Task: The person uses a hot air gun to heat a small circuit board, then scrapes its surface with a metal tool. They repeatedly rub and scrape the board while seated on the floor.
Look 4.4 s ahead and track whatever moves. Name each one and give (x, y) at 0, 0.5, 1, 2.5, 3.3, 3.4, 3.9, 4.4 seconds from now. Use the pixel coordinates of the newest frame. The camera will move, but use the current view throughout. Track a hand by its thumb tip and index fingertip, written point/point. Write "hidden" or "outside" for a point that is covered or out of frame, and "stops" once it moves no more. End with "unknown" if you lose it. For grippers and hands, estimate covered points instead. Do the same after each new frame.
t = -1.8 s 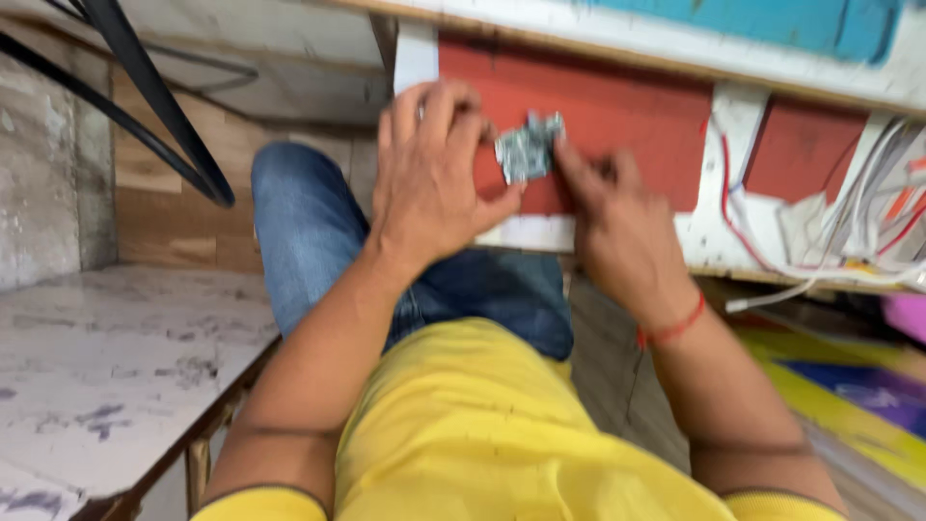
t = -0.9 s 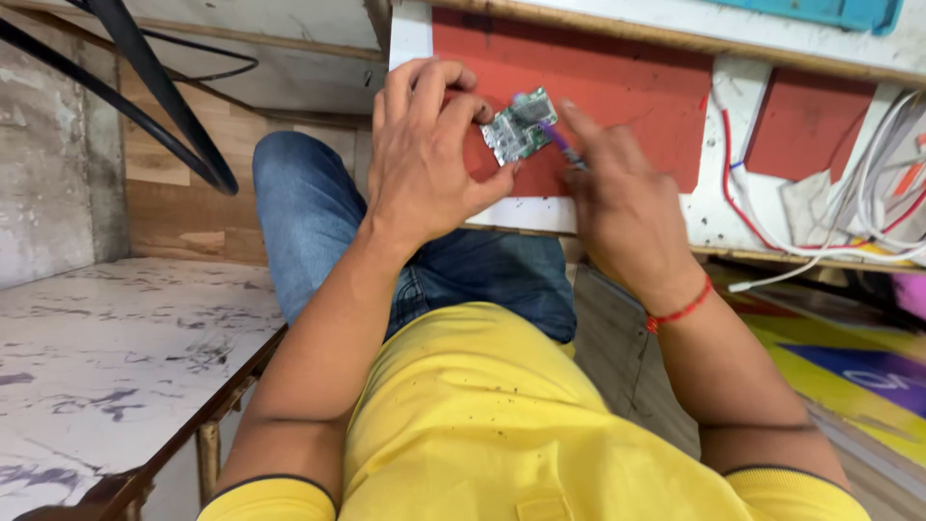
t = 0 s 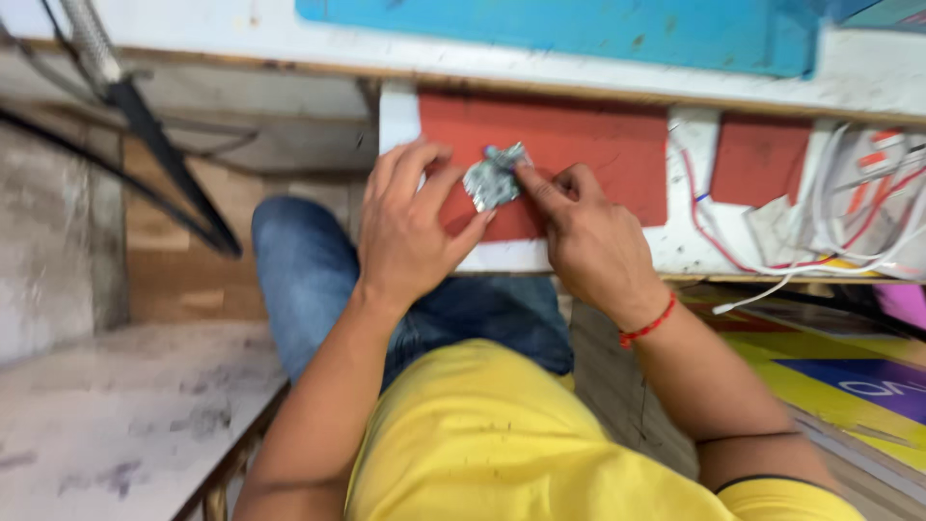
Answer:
small green circuit board: (496, 178) (498, 173) (498, 191) (503, 174) (505, 169) (507, 196) (504, 160) (508, 160)
purple toothbrush: (505, 161) (523, 139) (521, 161) (496, 189) (484, 190) (504, 196) (481, 157) (484, 156)
right hand: (554, 226)/(514, 175) (564, 217)/(524, 168) (566, 229)/(525, 177) (563, 221)/(520, 176) (541, 234)/(504, 192) (544, 232)/(505, 189) (553, 224)/(507, 175) (544, 222)/(503, 175)

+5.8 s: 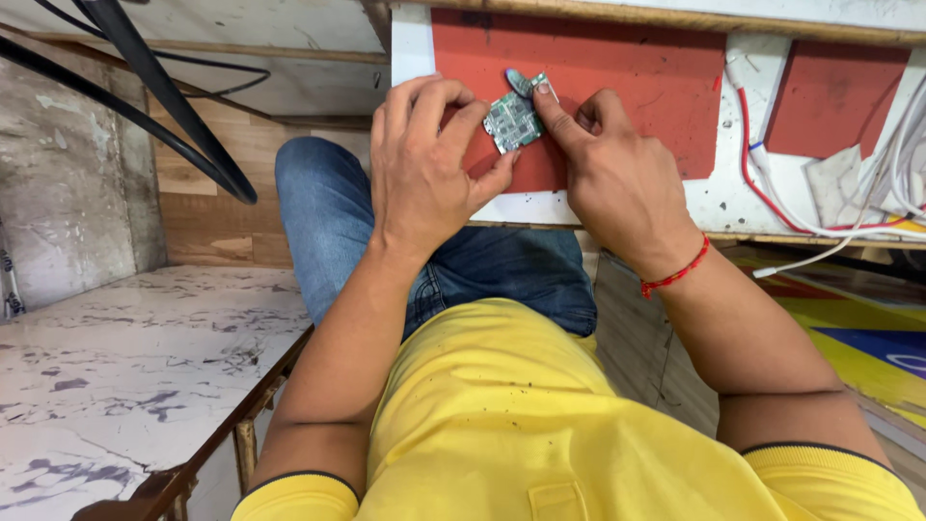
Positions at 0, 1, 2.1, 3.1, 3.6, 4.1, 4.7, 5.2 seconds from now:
purple toothbrush: (524, 87) (548, 101) (502, 143) (515, 138) (527, 136) (540, 98) (510, 129) (510, 144)
right hand: (594, 157)/(550, 102) (589, 164)/(556, 114) (576, 179)/(534, 125) (587, 187)/(540, 132) (584, 183)/(539, 130) (590, 159)/(548, 112) (575, 172)/(533, 121) (576, 172)/(536, 127)

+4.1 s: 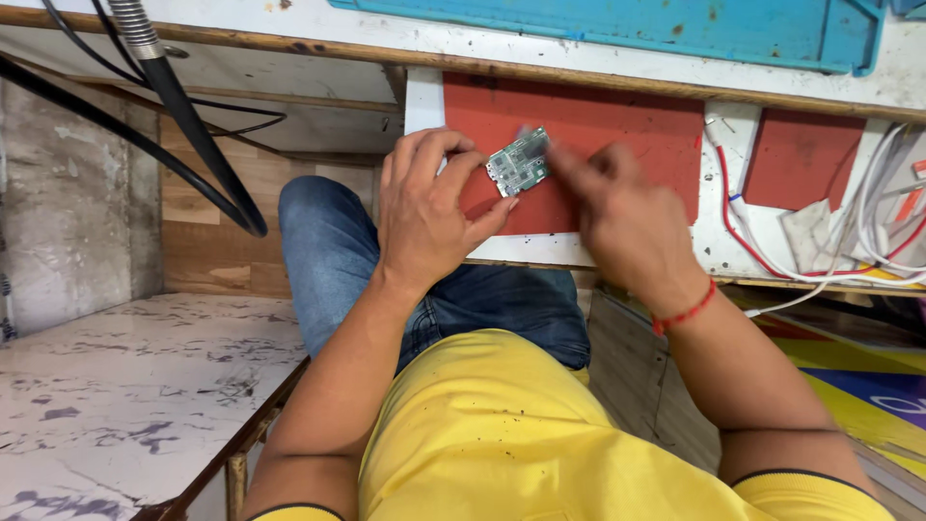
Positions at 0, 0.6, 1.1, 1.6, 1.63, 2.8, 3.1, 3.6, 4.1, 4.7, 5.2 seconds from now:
purple toothbrush: (537, 143) (508, 170) (508, 184) (500, 187) (505, 184) (514, 183) (528, 190) (520, 141) (529, 166) (525, 186) (509, 185)
left hand: (507, 208)/(482, 164) (507, 203)/(479, 161) (504, 203)/(478, 157) (502, 204)/(479, 160) (502, 204)/(481, 161) (508, 203)/(481, 161) (509, 206)/(488, 168) (493, 213)/(485, 167) (493, 191)/(479, 144) (497, 203)/(473, 156) (497, 205)/(474, 160)
right hand: (581, 200)/(544, 156) (568, 211)/(529, 164) (569, 212)/(533, 169) (565, 210)/(530, 168) (567, 209)/(533, 166) (577, 216)/(541, 169) (576, 221)/(542, 172) (588, 223)/(548, 174) (580, 209)/(540, 162) (576, 219)/(542, 171) (571, 219)/(532, 174)

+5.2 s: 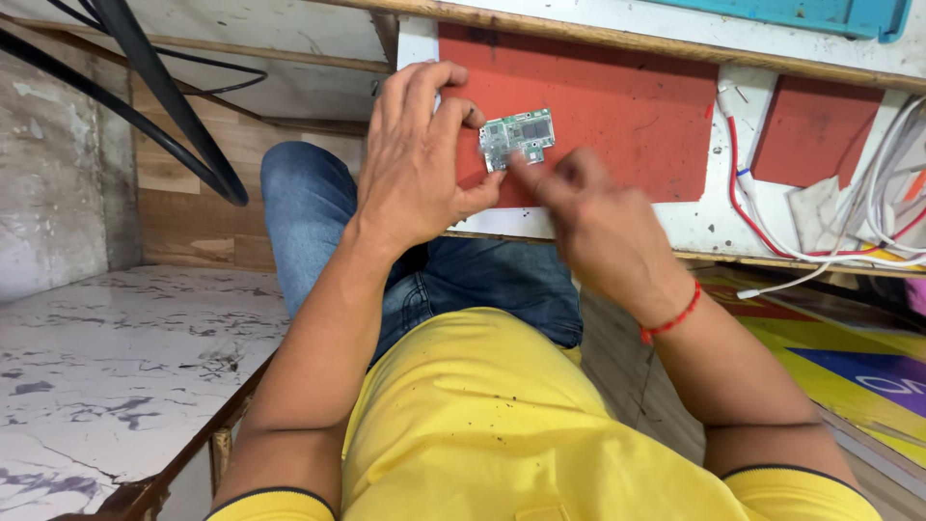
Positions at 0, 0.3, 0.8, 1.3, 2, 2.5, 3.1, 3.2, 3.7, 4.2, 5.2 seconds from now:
purple toothbrush: (505, 156) (503, 166) (507, 156) (511, 161) (492, 166) (504, 171) (532, 128) (517, 155) (506, 162) (509, 148) (519, 148)
right hand: (569, 194)/(529, 144) (580, 206)/(538, 145) (568, 201)/(533, 145) (570, 204)/(534, 150) (567, 195)/(529, 146) (571, 204)/(538, 155) (569, 198)/(537, 148) (572, 198)/(536, 150) (568, 198)/(533, 148) (562, 190)/(530, 140) (581, 196)/(551, 139)

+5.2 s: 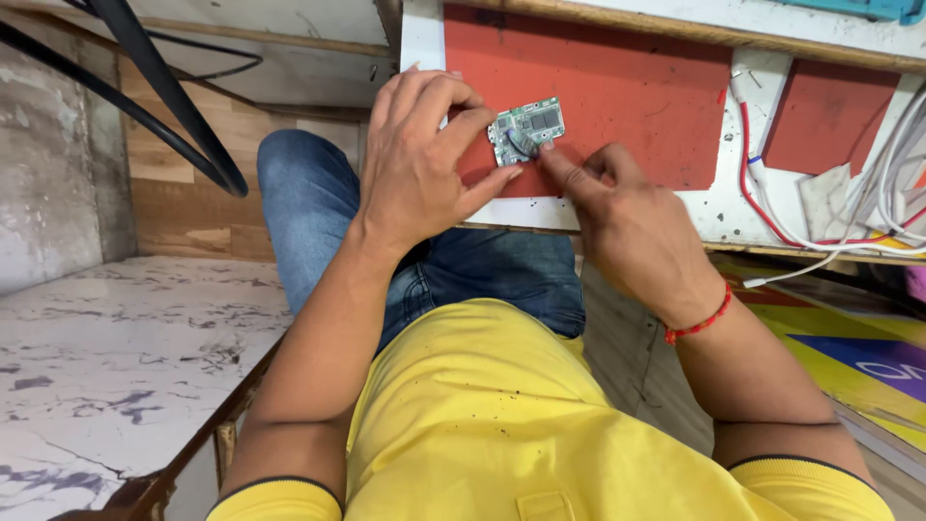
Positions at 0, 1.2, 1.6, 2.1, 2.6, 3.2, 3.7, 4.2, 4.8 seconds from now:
purple toothbrush: (527, 146) (509, 165) (553, 116) (539, 114) (542, 120) (511, 159) (510, 162) (506, 158) (548, 105)
right hand: (589, 195)/(559, 138) (576, 190)/(541, 140) (589, 191)/(554, 136) (580, 189)/(544, 132) (586, 191)/(550, 132) (580, 194)/(543, 141) (585, 203)/(545, 147) (580, 193)/(540, 141) (581, 187)/(547, 133)

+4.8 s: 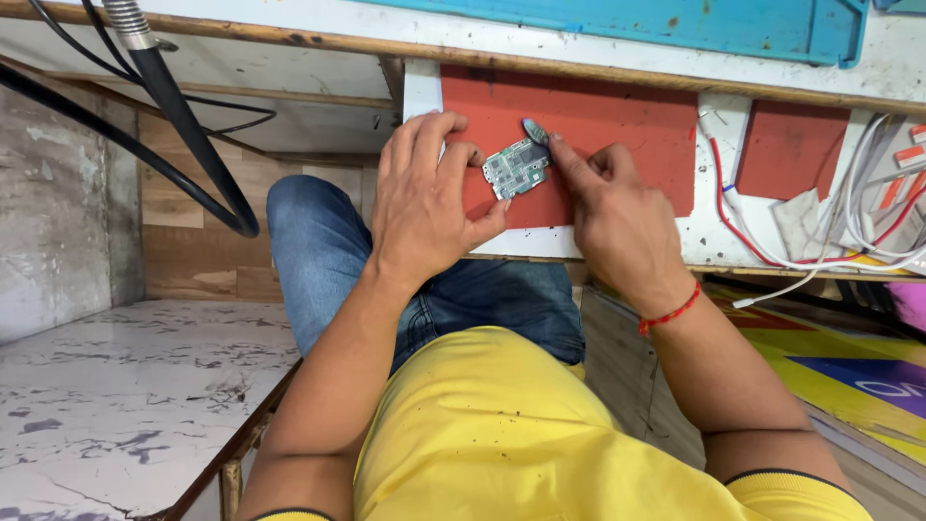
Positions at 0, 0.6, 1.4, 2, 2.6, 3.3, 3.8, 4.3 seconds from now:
small green circuit board: (517, 168) (518, 161) (514, 165) (519, 176) (496, 181) (513, 177) stops
purple toothbrush: (540, 136) (507, 182) (518, 158) (502, 194) (516, 190) (501, 189) (516, 170) (524, 174)
left hand: (501, 204)/(474, 162) (505, 203)/(477, 155) (503, 199)/(480, 153) (490, 219)/(472, 176) (478, 206)/(467, 170) (489, 215)/(476, 170) stops
right hand: (574, 210)/(540, 161) (575, 214)/(536, 163) (572, 209)/(534, 159) (555, 233)/(523, 180) (550, 241)/(516, 179) (556, 242)/(519, 186) (559, 238)/(526, 177) (557, 239)/(522, 179)

